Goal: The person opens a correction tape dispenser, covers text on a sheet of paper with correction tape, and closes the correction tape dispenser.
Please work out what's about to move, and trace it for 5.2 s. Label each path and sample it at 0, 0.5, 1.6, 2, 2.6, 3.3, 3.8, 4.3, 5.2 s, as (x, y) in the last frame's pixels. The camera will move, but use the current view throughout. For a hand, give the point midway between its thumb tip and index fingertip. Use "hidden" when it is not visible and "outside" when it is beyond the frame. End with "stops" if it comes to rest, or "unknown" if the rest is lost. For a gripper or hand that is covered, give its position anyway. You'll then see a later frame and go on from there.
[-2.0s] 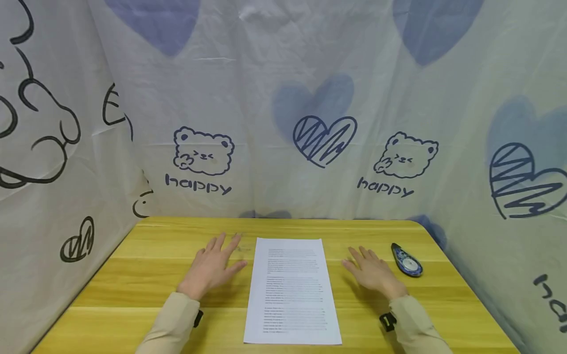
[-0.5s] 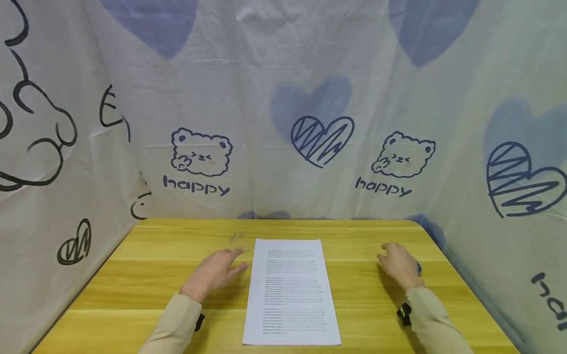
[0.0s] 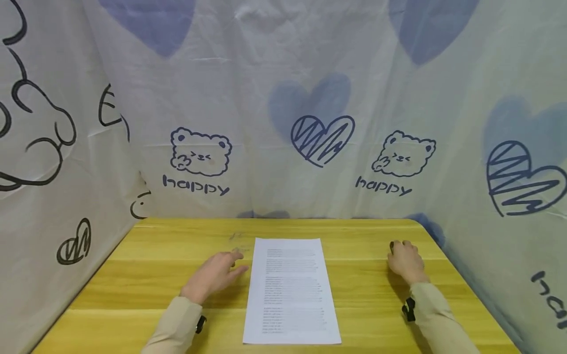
blue correction tape dispenser: (394, 249) (399, 252) (390, 255) (378, 249) (352, 250) (327, 250) (316, 254) (306, 255) (294, 263)
small dark dispenser cap: (392, 245) (393, 246) (384, 246) (371, 239) (345, 239) (318, 240) (305, 243) (295, 245) (280, 255)
left hand: (246, 257) (247, 258) (249, 257) (252, 255) (259, 253) (261, 251) (266, 252) (272, 252) (280, 249)
right hand: (383, 246) (393, 250) (384, 256) (372, 249) (349, 249) (326, 247) (315, 249) (304, 251) (292, 256)

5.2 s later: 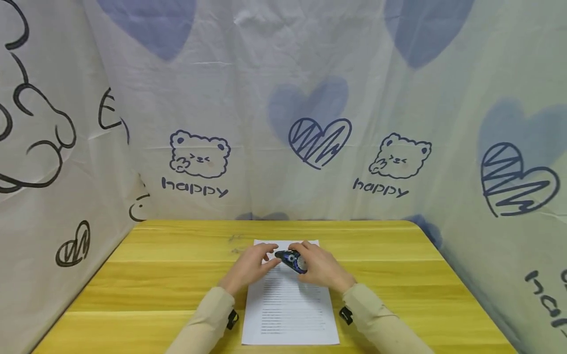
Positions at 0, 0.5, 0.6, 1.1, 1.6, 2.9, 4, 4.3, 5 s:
blue correction tape dispenser: (293, 261) (292, 262) (292, 262) (290, 263) (291, 266) (296, 256) (296, 255) (296, 252) (299, 247)
small dark dispenser cap: (279, 255) (276, 256) (276, 256) (275, 258) (276, 261) (278, 258) (277, 257) (270, 256) (260, 253)
left hand: (279, 250) (280, 253) (281, 254) (280, 257) (281, 258) (283, 254) (282, 256) (278, 252) (267, 249)

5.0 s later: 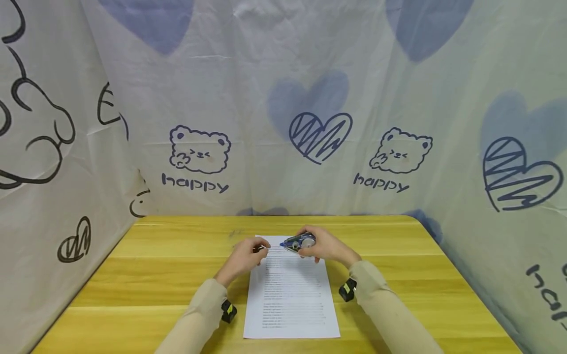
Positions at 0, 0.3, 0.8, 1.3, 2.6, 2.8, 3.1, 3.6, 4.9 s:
blue correction tape dispenser: (299, 242) (300, 242) (296, 242) (293, 234) (291, 235) stops
left hand: (268, 244) (262, 245) (269, 250) (266, 248) (268, 259) stops

